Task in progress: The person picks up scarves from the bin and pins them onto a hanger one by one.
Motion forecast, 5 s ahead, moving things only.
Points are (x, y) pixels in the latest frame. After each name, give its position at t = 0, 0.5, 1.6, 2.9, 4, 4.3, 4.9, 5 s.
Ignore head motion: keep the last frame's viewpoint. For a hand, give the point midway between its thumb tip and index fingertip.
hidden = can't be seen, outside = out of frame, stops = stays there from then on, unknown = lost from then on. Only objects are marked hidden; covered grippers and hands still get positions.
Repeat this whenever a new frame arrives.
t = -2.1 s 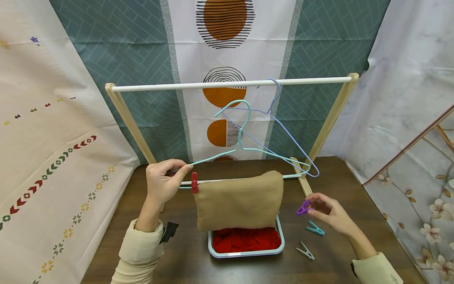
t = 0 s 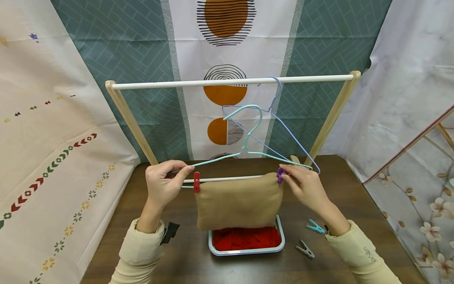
mint green hanger: (245, 153) (243, 152) (242, 155) (242, 156) (240, 147) (239, 143) (230, 134) (229, 132)
tan fringed scarf: (239, 203) (241, 205) (240, 208) (242, 210) (242, 204) (242, 200) (235, 193) (233, 192)
purple clothespin: (280, 175) (284, 175) (283, 179) (285, 186) (286, 182) (284, 179) (274, 171) (273, 169)
red clothespin: (196, 182) (196, 183) (195, 185) (195, 180) (195, 169) (196, 166) (191, 156) (189, 154)
left hand: (187, 169) (188, 168) (187, 170) (188, 165) (139, 155) (136, 151) (135, 137) (135, 137)
right hand: (279, 170) (287, 172) (296, 174) (301, 183) (303, 180) (302, 178) (294, 172) (292, 171)

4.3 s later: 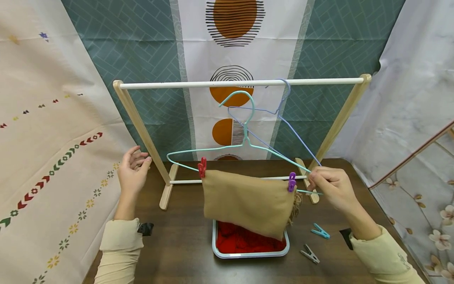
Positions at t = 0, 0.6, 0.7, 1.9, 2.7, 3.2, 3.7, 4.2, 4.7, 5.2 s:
mint green hanger: (246, 145) (238, 136) (236, 133) (189, 101) (167, 116) (165, 123) stops
tan fringed scarf: (249, 203) (241, 196) (240, 194) (201, 165) (182, 171) (182, 173) (182, 172) (180, 170) stops
purple clothespin: (292, 182) (282, 174) (281, 172) (217, 142) (190, 153) (189, 161) stops
red clothespin: (202, 167) (198, 157) (196, 155) (170, 121) (158, 129) (159, 134) (159, 133) (155, 130) stops
left hand: (142, 151) (141, 137) stops
right hand: (310, 182) (302, 175) (300, 174) (231, 144) (197, 157) (195, 165) (194, 166) (204, 168) (218, 174) (237, 185)

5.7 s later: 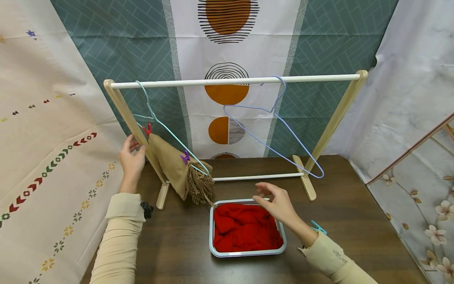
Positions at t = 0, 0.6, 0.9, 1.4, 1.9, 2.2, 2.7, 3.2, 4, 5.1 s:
left hand: (135, 139) (135, 139) (135, 139) (135, 140) (138, 150) (149, 158) (178, 177) (205, 200) (228, 224) (225, 208)
right hand: (252, 192) (266, 206) (271, 212) (274, 216) stops

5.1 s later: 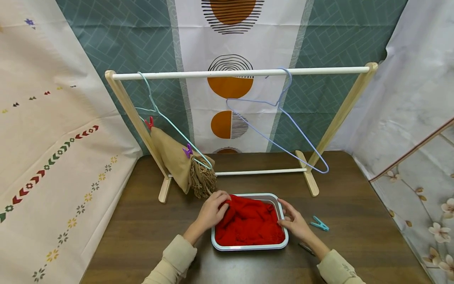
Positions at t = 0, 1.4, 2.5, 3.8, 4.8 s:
red scarf: (248, 222) (248, 220) (247, 215) (241, 191) (234, 197)
left hand: (227, 203) (234, 202) (238, 183) (229, 151) (235, 154)

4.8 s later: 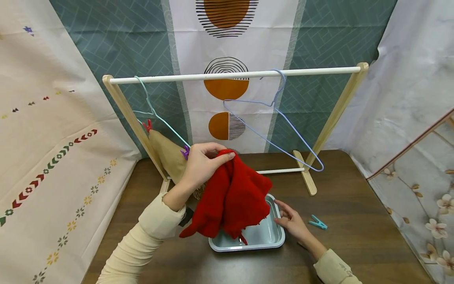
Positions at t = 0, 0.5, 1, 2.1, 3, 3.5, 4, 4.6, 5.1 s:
red scarf: (231, 196) (222, 185) (226, 185) hidden (230, 191) (231, 191) (241, 190) (248, 173) (245, 189)
lavender blue hanger: (273, 110) (273, 110) (273, 110) (273, 110) (269, 110) (265, 115) (261, 132) (260, 138) (255, 141)
left hand: (230, 154) (211, 135) (210, 134) unknown
right hand: (273, 210) (273, 211) (281, 192) (299, 145) (297, 145) (299, 150) (295, 171) (296, 187) (293, 188)

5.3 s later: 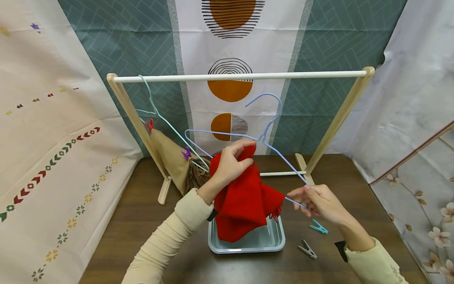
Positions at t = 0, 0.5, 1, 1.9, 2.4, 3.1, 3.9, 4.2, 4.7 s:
red scarf: (244, 194) (248, 186) (248, 189) (245, 191) (253, 187) (251, 193) (249, 195) (254, 197) (248, 192)
lavender blue hanger: (260, 144) (264, 140) (263, 139) (254, 142) (258, 149) (259, 149) (259, 148) (261, 149) (272, 147)
left hand: (251, 150) (247, 157) (256, 172) (262, 184) (253, 153) (259, 162) (270, 191) (260, 169) (228, 147)
right hand: (295, 192) (297, 189) (296, 187) (291, 190) (299, 200) (303, 201) (301, 198) (302, 199) (310, 200)

